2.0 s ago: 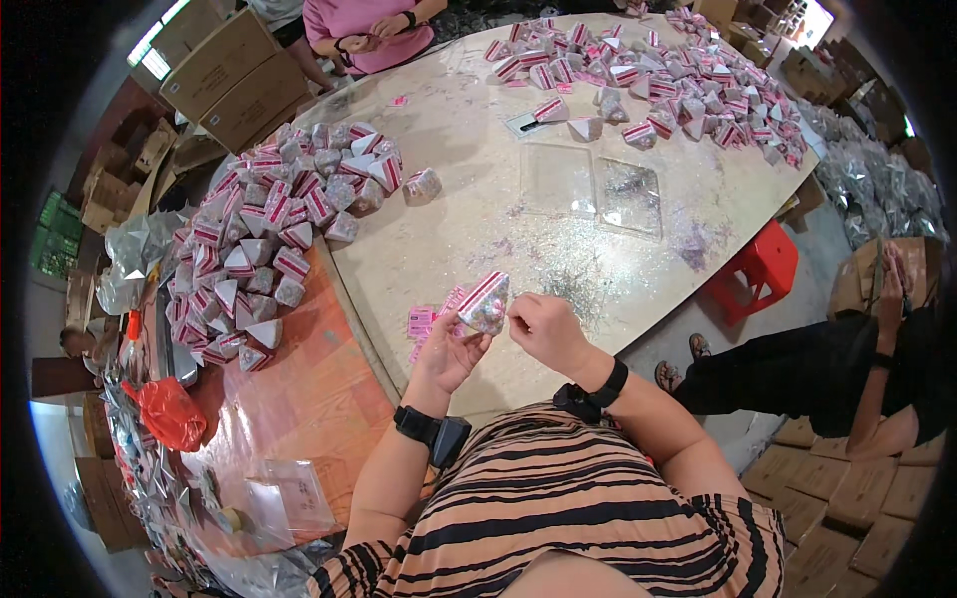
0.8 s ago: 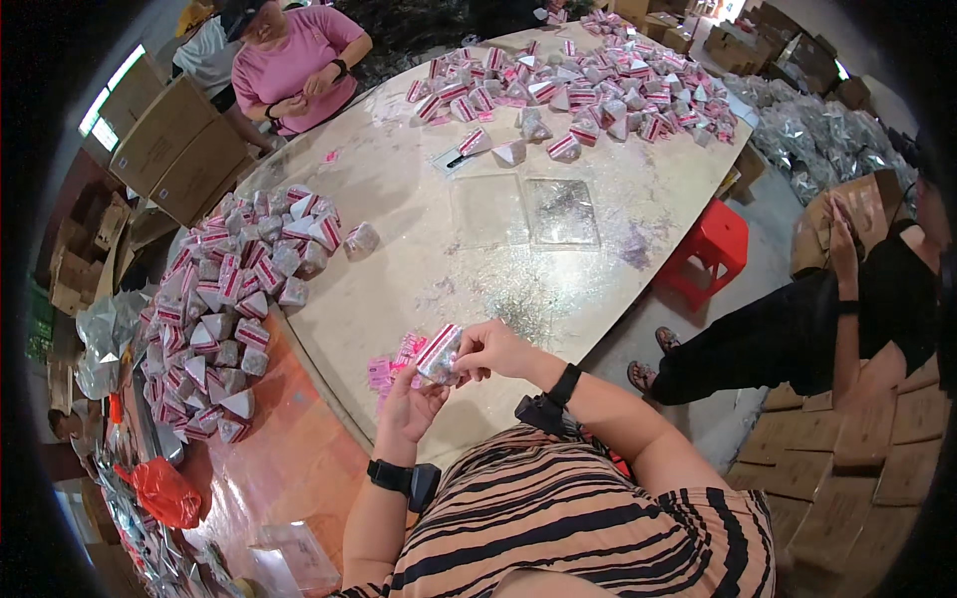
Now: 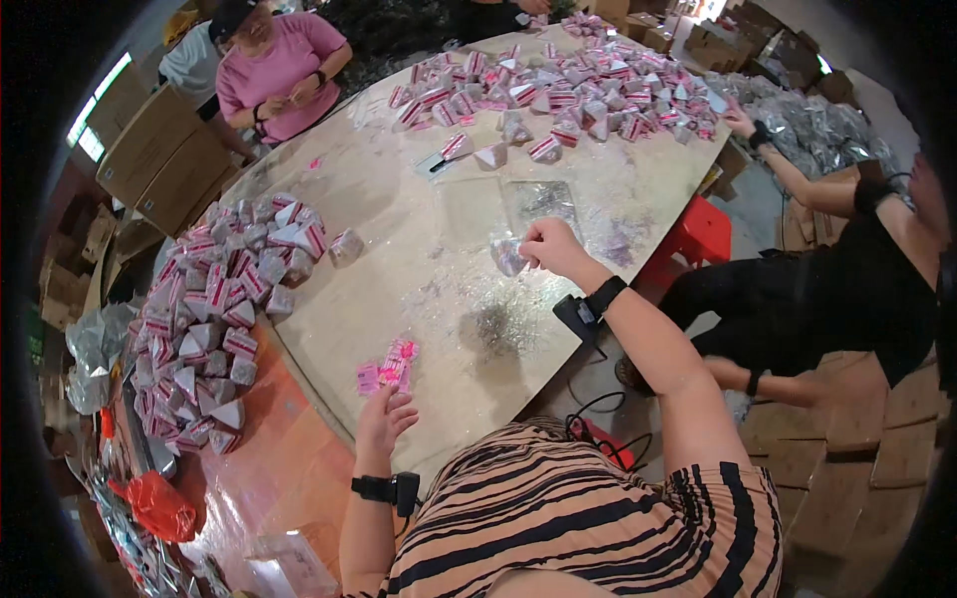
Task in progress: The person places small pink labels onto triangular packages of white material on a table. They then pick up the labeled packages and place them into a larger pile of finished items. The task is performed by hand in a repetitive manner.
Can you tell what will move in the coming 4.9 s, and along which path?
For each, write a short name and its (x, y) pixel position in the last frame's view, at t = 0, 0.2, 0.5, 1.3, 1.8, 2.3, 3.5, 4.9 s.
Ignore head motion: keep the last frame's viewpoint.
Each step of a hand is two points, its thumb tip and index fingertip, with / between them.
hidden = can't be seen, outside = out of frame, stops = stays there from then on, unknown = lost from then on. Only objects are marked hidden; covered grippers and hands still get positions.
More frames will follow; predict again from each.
pink-striped triangular package: (510, 256) (504, 298) (504, 344) (593, 169) (601, 135) (595, 144) stops
pink-striped triangular package: hidden hidden hidden hidden hidden (615, 123) (618, 137) (603, 232)
left hand: (385, 387)/(396, 388) (395, 387)/(402, 389) (405, 395)/(405, 391) (426, 350)/(412, 340) (426, 343)/(401, 343) (422, 346)/(399, 343) (422, 351)/(398, 349) (411, 358)/(391, 351)
right hand: (522, 248)/(528, 252) (517, 283)/(520, 286) (513, 336)/(516, 335) (601, 166)/(603, 168) (598, 142)/(609, 129) (609, 167)/(604, 153) (617, 142)/(628, 137) (649, 236)/(647, 229)

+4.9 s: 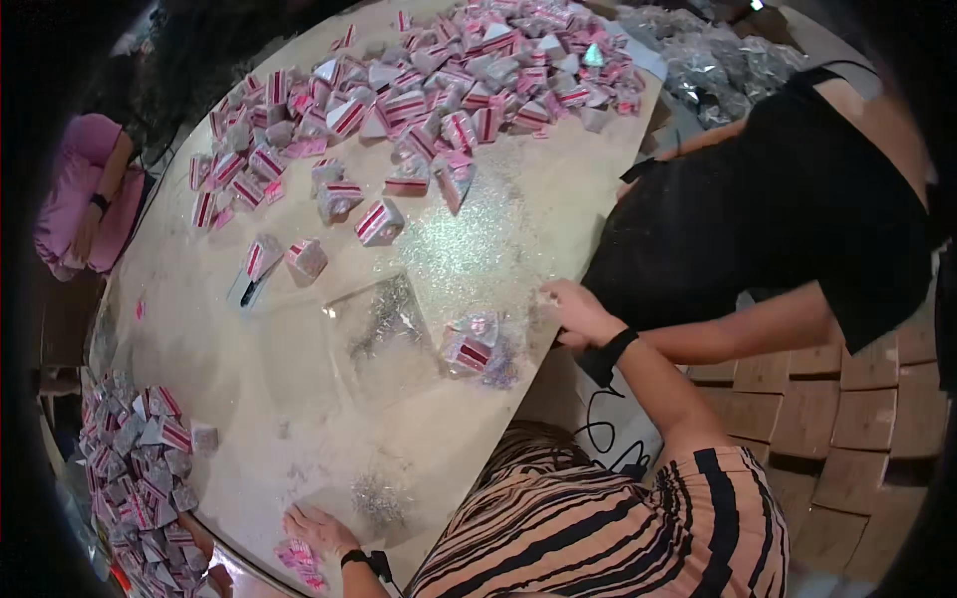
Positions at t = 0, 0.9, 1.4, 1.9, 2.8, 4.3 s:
pink-striped triangular package: hidden (613, 122) (599, 119) (578, 125) (533, 133) (498, 154)
left hand: (311, 508)/(292, 506) (364, 436)/(335, 417) (483, 363)/(468, 328) (482, 355)/(471, 324) (491, 365)/(468, 329) (500, 334)/(480, 323)
right hand: (543, 314)/(542, 294) (538, 300)/(536, 305) (588, 134)/(616, 134) (588, 150)/(592, 138) (532, 130)/(540, 115) (518, 159)/(515, 144)

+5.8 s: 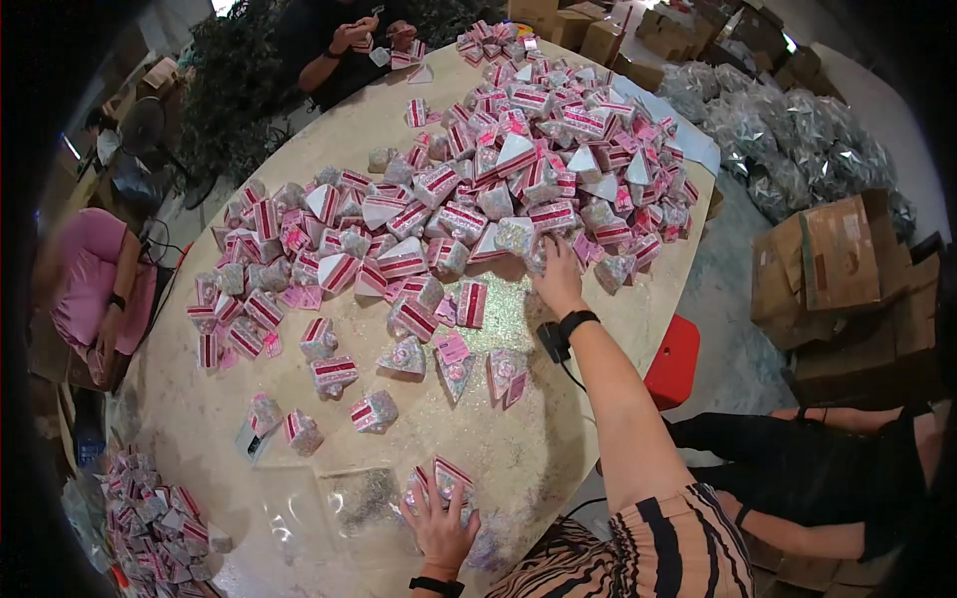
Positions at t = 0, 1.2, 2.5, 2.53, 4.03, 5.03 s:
pink-striped triangular package: hidden hidden hidden hidden (485, 211) (498, 285)
pink-striped triangular package: (535, 254) (457, 471) stops
pink-striped triangular package: hidden (486, 256) (402, 439) stops
pink-striped triangular package: (449, 481) (419, 490) stops
right hand: (535, 275)/(543, 246) (473, 278)/(489, 253) (472, 235)/(471, 213) (473, 235)/(473, 212) (493, 219)/(497, 197) (509, 296)/(518, 262)

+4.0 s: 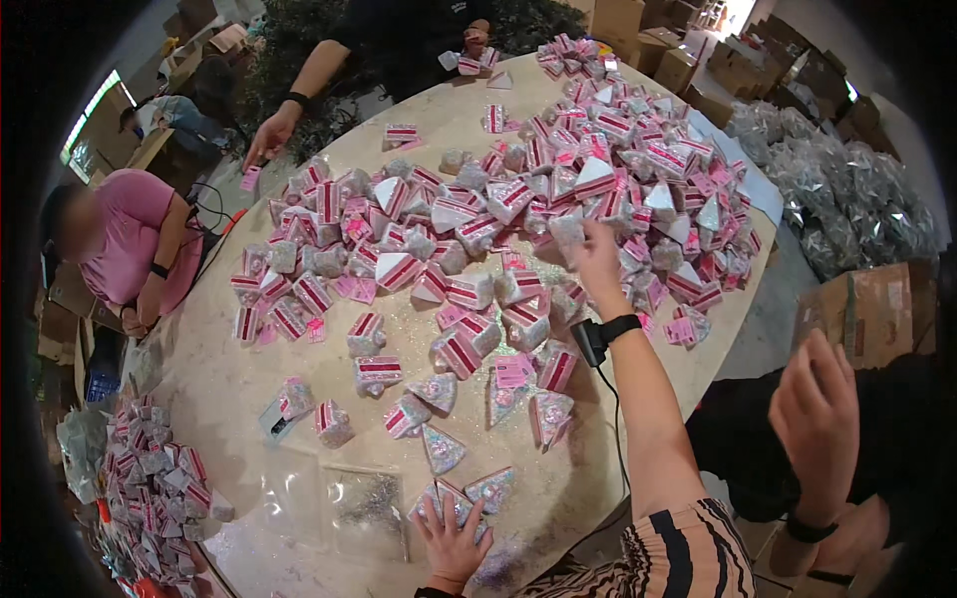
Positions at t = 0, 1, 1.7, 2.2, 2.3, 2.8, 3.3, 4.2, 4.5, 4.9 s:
pink-striped triangular package: (550, 417) (550, 417) (550, 417) (607, 375) (628, 370) stops
pink-striped triangular package: (568, 235) (566, 312) (482, 465) stops
pink-striped triangular package: hidden hidden hidden hidden hidden (431, 283) (431, 283) (431, 283) (431, 283) (419, 305)
pink-striped triangular package: hidden hidden hidden hidden hidden (496, 311) (518, 329) (528, 332) hidden hidden
right hand: (573, 244)/(580, 222) (574, 324)/(589, 291) (506, 477)/(504, 443) (533, 403)/(512, 390) (520, 403)/(498, 394) (507, 310)/(508, 295) (542, 351)/(531, 335) (501, 274)/(503, 259) (455, 273)/(449, 248) (431, 341)/(425, 335)

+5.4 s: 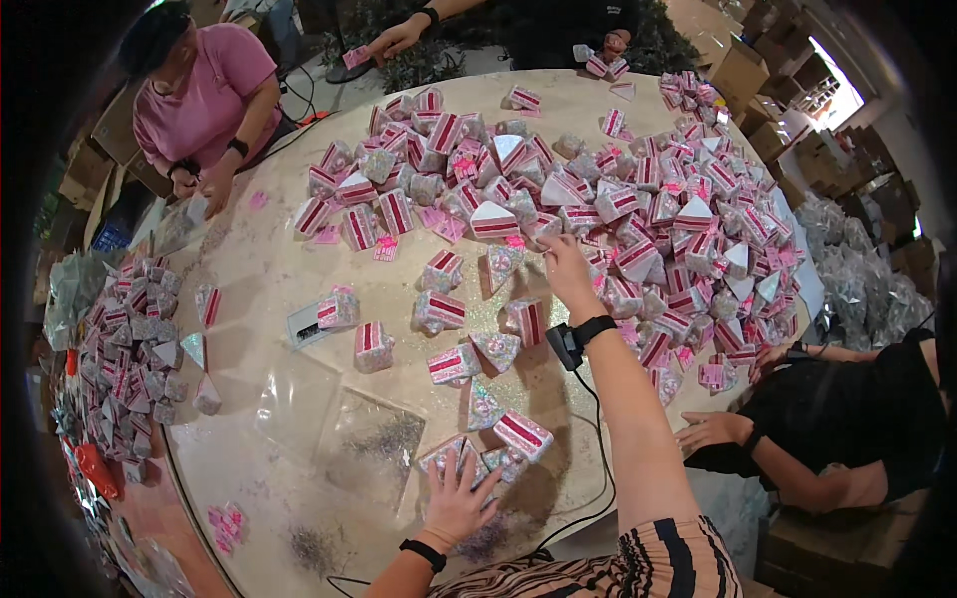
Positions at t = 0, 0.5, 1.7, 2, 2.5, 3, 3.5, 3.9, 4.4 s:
pink-striped triangular package: (523, 321) (523, 321) (523, 321) (523, 321) (523, 321) (513, 317) (489, 330) stops
pink-striped triangular package: hidden hidden (539, 237) (531, 244) (562, 254) (636, 274) stops
left hand: (495, 503)/(498, 471) (496, 504)/(501, 470) (493, 505)/(499, 473) (493, 505)/(497, 473) (493, 503)/(497, 471) (494, 502)/(501, 469) (414, 499)/(388, 477) (358, 492)/(340, 484) (338, 507)/(327, 488)
right hand: (547, 255)/(542, 240) (495, 229)/(498, 211) (543, 244)/(554, 226) (542, 256)/(550, 231) (570, 276)/(584, 254) (516, 323)/(521, 291) (519, 311)/(512, 296) (565, 360)/(559, 340) (559, 411)/(563, 389)

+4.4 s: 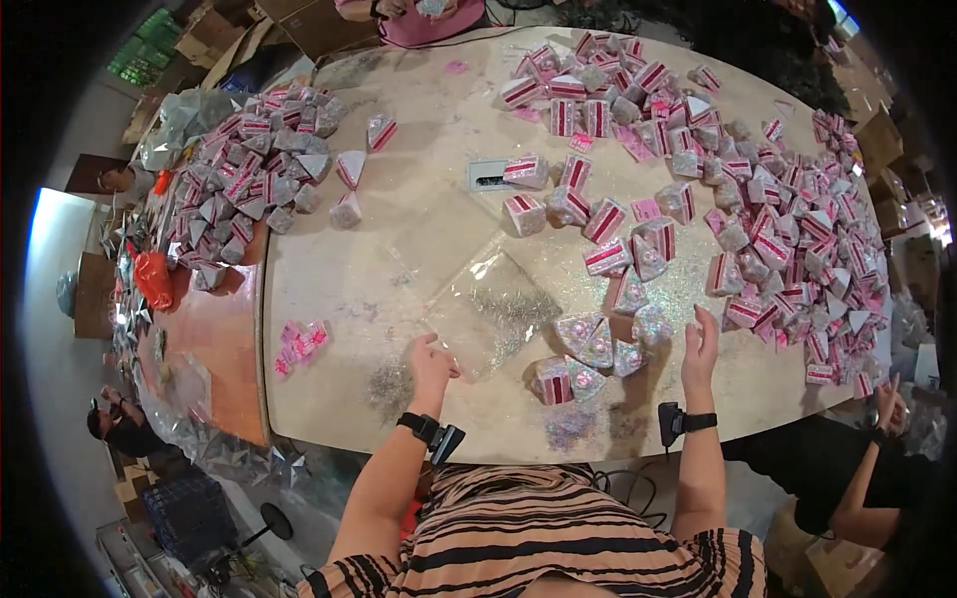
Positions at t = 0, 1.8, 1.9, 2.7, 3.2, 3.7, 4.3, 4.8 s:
clear plastic clamshell tray: (471, 292) (444, 294) (444, 294) (458, 294) (460, 291) (461, 290) (462, 286) (448, 284)
pink-striped triangular package: (585, 380) (585, 380) (585, 380) (569, 407) (557, 426) (542, 423) stops
left hand: (440, 355)/(433, 335) (368, 304)/(378, 288) (367, 303)/(378, 289) (410, 291)/(399, 272) (411, 286)/(408, 278) (408, 285)/(408, 280) (418, 286)/(410, 280) (406, 281)/(407, 280)
right hand: (690, 326)/(697, 310) (468, 386)/(468, 384) (463, 389)/(462, 388) (564, 347)/(578, 337) (558, 421)/(612, 406) (504, 348)/(538, 321) (490, 301)/(518, 293) (473, 304)/(496, 292)

